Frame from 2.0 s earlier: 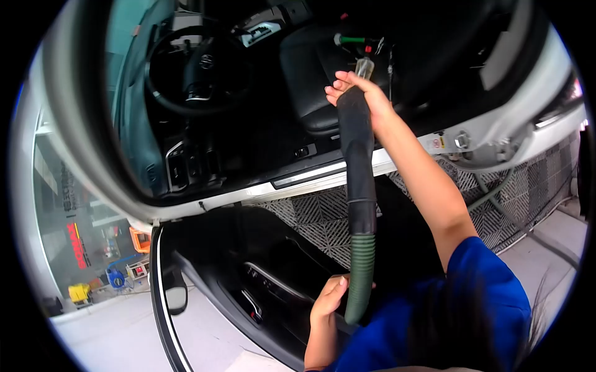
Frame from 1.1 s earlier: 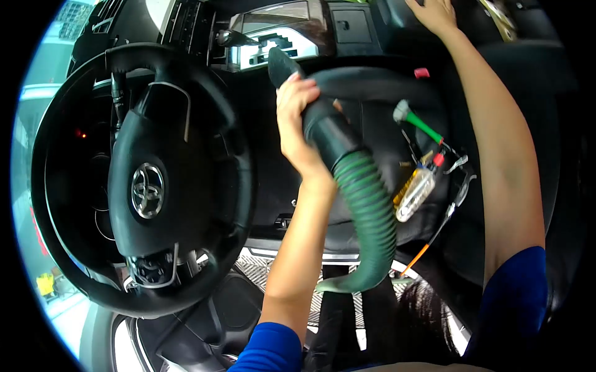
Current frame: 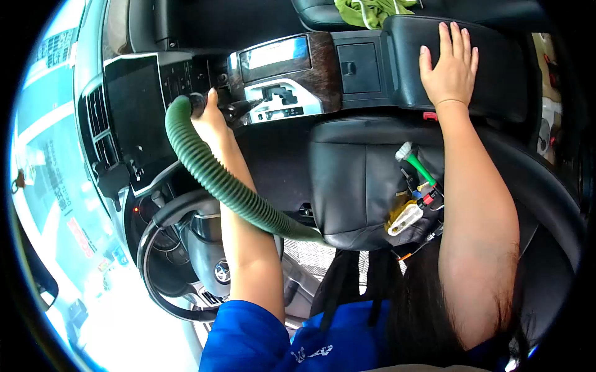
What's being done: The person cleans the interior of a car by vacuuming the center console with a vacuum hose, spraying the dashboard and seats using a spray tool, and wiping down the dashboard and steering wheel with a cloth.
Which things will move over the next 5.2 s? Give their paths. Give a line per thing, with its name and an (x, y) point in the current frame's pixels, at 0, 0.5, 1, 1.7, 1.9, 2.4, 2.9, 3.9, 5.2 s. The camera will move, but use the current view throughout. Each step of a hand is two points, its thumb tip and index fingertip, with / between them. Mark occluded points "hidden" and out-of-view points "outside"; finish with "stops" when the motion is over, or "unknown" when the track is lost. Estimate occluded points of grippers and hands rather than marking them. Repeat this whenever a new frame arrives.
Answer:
green ribbed vacuum hose with black nozzle: (194, 153) (212, 117) (178, 136) (191, 123) (180, 137) (191, 136) (260, 93) (289, 193) (244, 190)
left hand: (215, 89)/(199, 95) (223, 77)/(200, 77) (215, 75)/(199, 74) (220, 71)/(208, 66) (212, 69)/(198, 67) (214, 86)/(195, 83) (240, 73)/(222, 70) (259, 154)/(232, 157) (227, 135)/(207, 143)

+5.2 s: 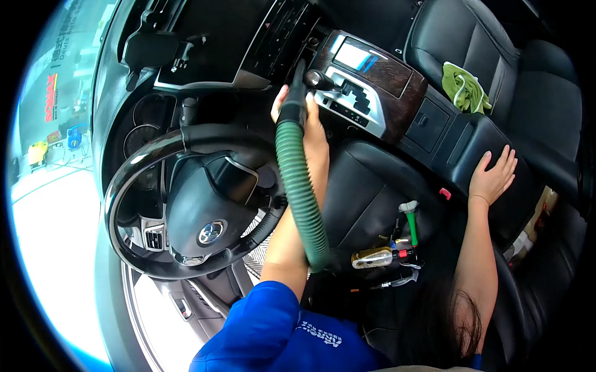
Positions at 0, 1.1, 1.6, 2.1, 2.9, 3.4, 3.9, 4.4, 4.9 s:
green ribbed vacuum hose with black nozzle: (292, 163) (361, 98) (357, 246) (284, 316) outside (320, 357) (350, 333) (357, 328) outside
left hand: (314, 101)/(288, 92) (358, 50)/(346, 27) (392, 214)/(374, 179) (286, 336)/(274, 337) (262, 342)/(262, 341) (326, 357)/(327, 346) (321, 356)/(326, 348) (321, 355)/(321, 346) outside
right hand: (490, 152)/(508, 145) (492, 152)/(511, 146) (490, 153)/(510, 148) (370, 219)/(375, 213) outside/(278, 371) (333, 366)/(332, 369) (359, 324)/(361, 323) (364, 317)/(366, 315) outside

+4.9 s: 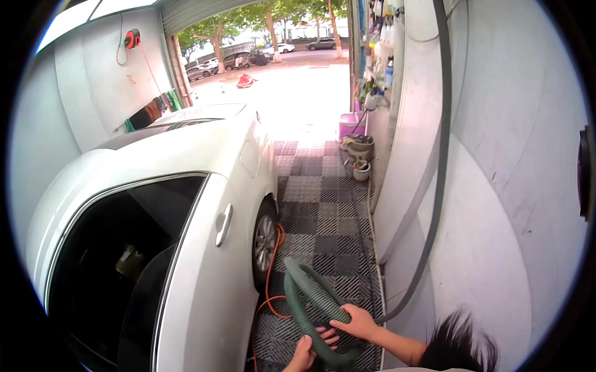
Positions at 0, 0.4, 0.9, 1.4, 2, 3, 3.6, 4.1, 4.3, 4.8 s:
green ribbed vacuum hose with black nozzle: (315, 302) (319, 199) (325, 127) (360, 116) (382, 110) (380, 89) (384, 126) (378, 138) stops
left hand: (307, 335)/(324, 330) (285, 191)/(314, 180) (306, 114)/(321, 108) unknown
right hand: (333, 322)/(339, 310) (377, 145)/(377, 127) outside unknown

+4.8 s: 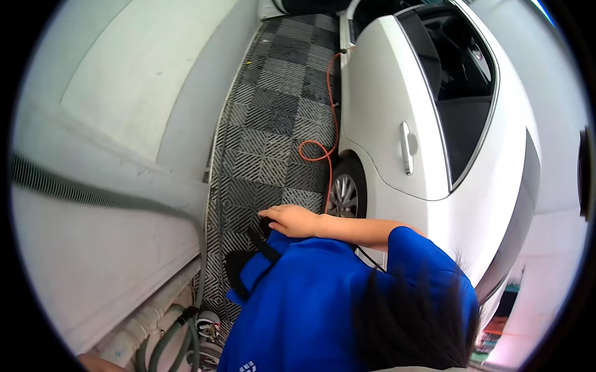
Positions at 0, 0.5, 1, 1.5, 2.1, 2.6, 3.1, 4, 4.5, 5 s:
spray gun with green brush nozzle and bottle: hidden hidden hidden (397, 47) (397, 47) (400, 57) (408, 48) (430, 37) (426, 37) (425, 36)
left hand: (246, 272)/(243, 260) (262, 120)/(264, 119) (294, 1)/(296, 5) outside (366, 2)/(367, 4) (391, 35)/(393, 36) (402, 43)/(404, 41) stops
right hand: (271, 228)/(259, 215) (281, 134)/(275, 122) (303, 29)/(304, 25) outside (386, 29)/(387, 35) (397, 57)/(396, 63) (404, 45)/(405, 50) (437, 39)/(434, 39) (433, 39)/(430, 39) (430, 37)/(428, 38)

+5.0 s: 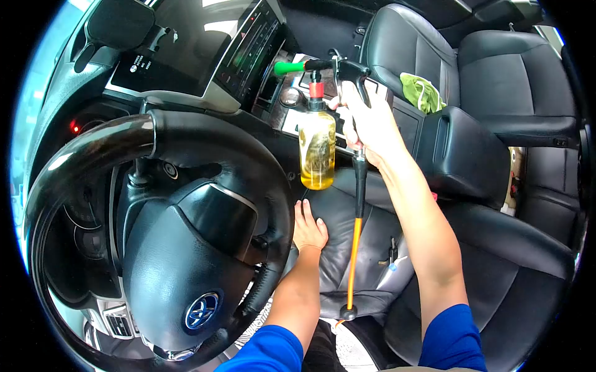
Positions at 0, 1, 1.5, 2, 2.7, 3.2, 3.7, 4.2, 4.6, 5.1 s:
spray gun with green brush nozzle and bottle: (319, 107) (311, 181) (293, 154) (292, 154) (348, 190) (321, 121) (329, 109) (331, 106) (329, 110) (334, 107)
right hand: (346, 85)/(340, 101) (318, 206)/(315, 197) (285, 179)/(296, 176) (288, 183)/(301, 178) (389, 217)/(377, 215) (338, 99)/(332, 116) (350, 87)/(346, 103) (342, 88)/(339, 96) (355, 87)/(347, 106) (345, 87)/(339, 99)

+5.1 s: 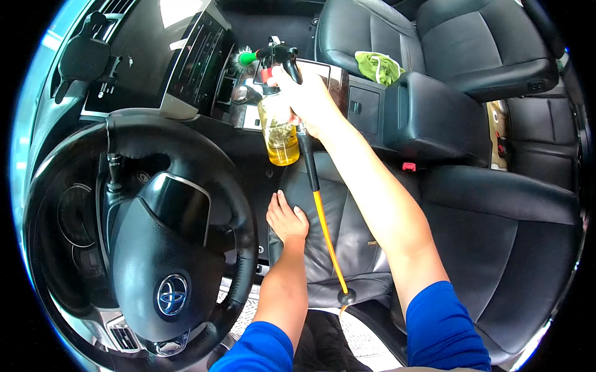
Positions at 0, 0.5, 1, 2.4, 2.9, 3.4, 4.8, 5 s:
spray gun with green brush nozzle and bottle: (276, 93) (283, 106) (264, 155) (260, 74) (265, 79) (278, 76) (393, 164) (389, 155)
left hand: (296, 207)/(279, 191) (297, 208)/(280, 193) (298, 208)/(286, 198) (295, 207)/(277, 191) (295, 207)/(278, 191) (296, 208)/(279, 191) (389, 156)/(394, 162) (386, 150)/(384, 149)
right hand: (276, 70)/(275, 83) (301, 107)/(294, 113) (267, 154)/(272, 157) (248, 58)/(260, 66) (239, 54)/(257, 64) (256, 48)/(269, 60) (451, 167)/(438, 184) (438, 164)/(423, 179)

